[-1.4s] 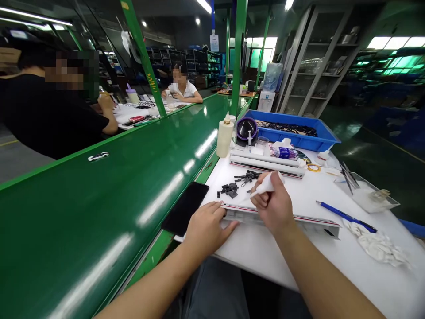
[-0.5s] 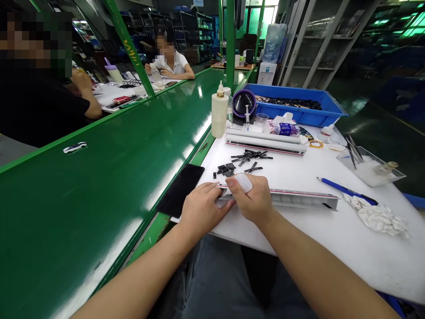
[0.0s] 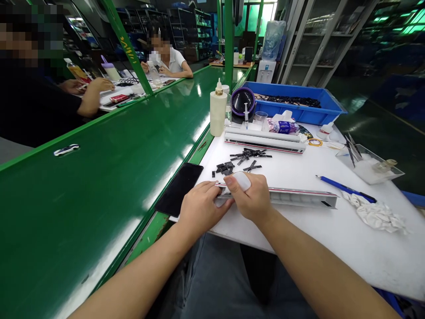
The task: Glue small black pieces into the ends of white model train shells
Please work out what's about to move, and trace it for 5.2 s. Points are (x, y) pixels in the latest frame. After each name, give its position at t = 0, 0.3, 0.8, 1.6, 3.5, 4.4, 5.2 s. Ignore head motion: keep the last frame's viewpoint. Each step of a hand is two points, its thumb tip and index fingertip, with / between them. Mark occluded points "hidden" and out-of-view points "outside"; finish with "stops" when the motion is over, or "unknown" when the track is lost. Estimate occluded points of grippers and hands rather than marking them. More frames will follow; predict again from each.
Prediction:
white train shell with red stripe: (276, 196) (276, 196) (276, 195) (273, 194) (265, 191) (269, 195) (263, 192)
small white glue bottle: (238, 183) (239, 182) (241, 182) (293, 173) (315, 159) stops
thin metal rod: hidden hidden hidden hidden outside (228, 191) (391, 156)
right hand: (227, 178)/(236, 194) (227, 177)/(239, 195) (229, 177)/(242, 195) (290, 158)/(274, 167) outside (228, 189)/(229, 197) outside/(419, 158)

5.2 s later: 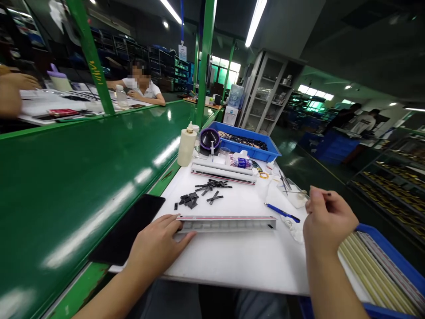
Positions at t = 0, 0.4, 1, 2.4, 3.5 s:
white train shell with red stripe: (224, 223) (225, 223) (224, 221) (232, 217) (224, 223)
thin metal rod: (296, 192) (313, 187) (313, 194) hidden hidden
left hand: (193, 230)/(181, 229) (192, 230)/(181, 228) (193, 230)/(183, 226) (174, 226)/(178, 226) (160, 235)/(162, 237)
right hand: (312, 191)/(308, 194) (322, 181)/(321, 186) (314, 184)/(318, 181) (265, 222)/(256, 208) (270, 230)/(257, 216)

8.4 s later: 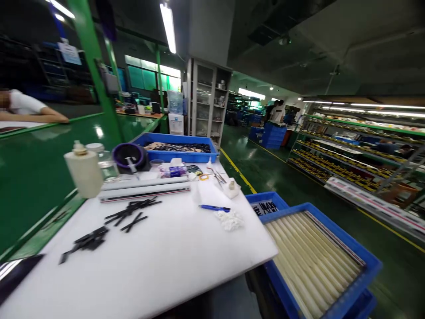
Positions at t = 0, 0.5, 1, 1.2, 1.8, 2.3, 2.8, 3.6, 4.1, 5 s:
small black plastic piece: hidden hidden (110, 230) (133, 222) (163, 207) (184, 207) (186, 221) stops
small black plastic piece: hidden hidden hidden hidden hidden hidden (169, 209) (180, 196) (186, 209) (189, 203)

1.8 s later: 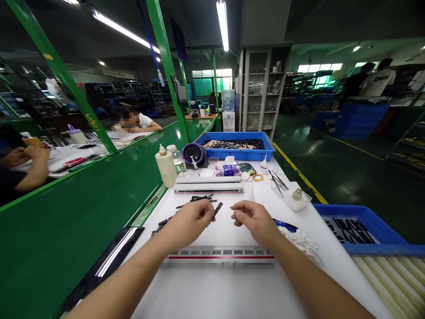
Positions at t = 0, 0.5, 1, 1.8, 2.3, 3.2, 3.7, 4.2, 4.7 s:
small black plastic piece: (218, 209) (241, 217) (241, 229) stops
small black plastic piece: hidden hidden (223, 211) (235, 202) (242, 218) (245, 213) (246, 233) hidden hidden
small black plastic piece: hidden (195, 216) (195, 216) (195, 216) (195, 216) (198, 213) (199, 211) (233, 220) (245, 225)
left hand: (212, 209)/(211, 219) (234, 221)/(241, 226) (221, 211)/(226, 206) (234, 202)/(227, 201) (239, 223)/(242, 230) (209, 217)/(211, 220) (195, 215)/(191, 219) (227, 220)/(225, 233) (239, 224)/(242, 230)
right hand: (235, 211)/(232, 210) (246, 211)/(250, 215) (242, 226)/(241, 231) (244, 207)/(240, 204) (244, 212)/(247, 216) (246, 209)/(248, 215) (249, 226)/(248, 229) (238, 215)/(235, 216) (245, 213)/(250, 221)

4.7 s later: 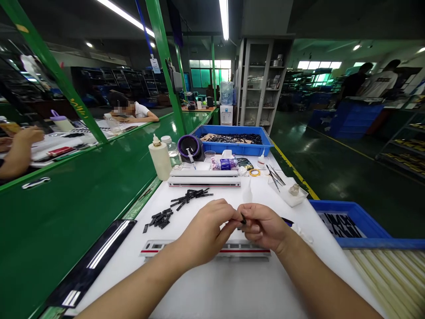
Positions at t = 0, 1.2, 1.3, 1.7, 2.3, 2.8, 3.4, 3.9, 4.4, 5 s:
white train shell with red stripe: (207, 249) (207, 249) (207, 249) (207, 249) (207, 249) (207, 249) (207, 249) (141, 270) (140, 266) (151, 256)
small black plastic piece: hidden (245, 213) (246, 216) (241, 215) (241, 216) (262, 197) (247, 200) (215, 240) (211, 231) (219, 222)
left hand: (236, 219)/(239, 225) (242, 215)/(244, 219) (241, 220)/(245, 221) (240, 216)/(240, 219) (242, 219)/(240, 221) (202, 216)/(203, 218) (223, 265)/(235, 242) (174, 261)/(182, 237) (188, 251)/(207, 235) (205, 235)/(215, 226)
right hand: (243, 208)/(248, 216) (249, 206)/(249, 209) (249, 210)/(249, 213) (248, 213)/(247, 217) (248, 217)/(247, 220) (265, 194)/(265, 201) (253, 197)/(253, 200) (224, 242)/(220, 248) (221, 239)/(215, 239) (243, 193)/(245, 186)

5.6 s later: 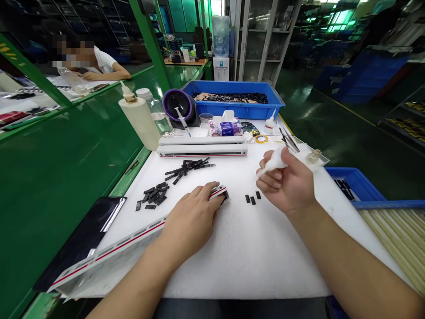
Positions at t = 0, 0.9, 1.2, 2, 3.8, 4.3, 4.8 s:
white train shell with red stripe: (149, 235) (148, 239) (148, 239) (149, 238) (136, 243) stops
small white glue bottle: (274, 162) (248, 183) (248, 183) (251, 181) (257, 166) stops
thin metal rod: hidden hidden hidden hidden hidden (232, 195) (237, 189)
left hand: (215, 207)/(223, 200) (217, 207)/(224, 199) (216, 206)/(224, 199) (216, 207)/(224, 199) (211, 204)/(223, 202) (207, 209)/(222, 204) (207, 207)/(222, 205)
right hand: (281, 149)/(267, 162) (235, 178)/(236, 189) (236, 178)/(235, 189) (239, 176)/(240, 186) (358, 135)/(358, 139) (244, 187)/(247, 195) (262, 180)/(262, 184)

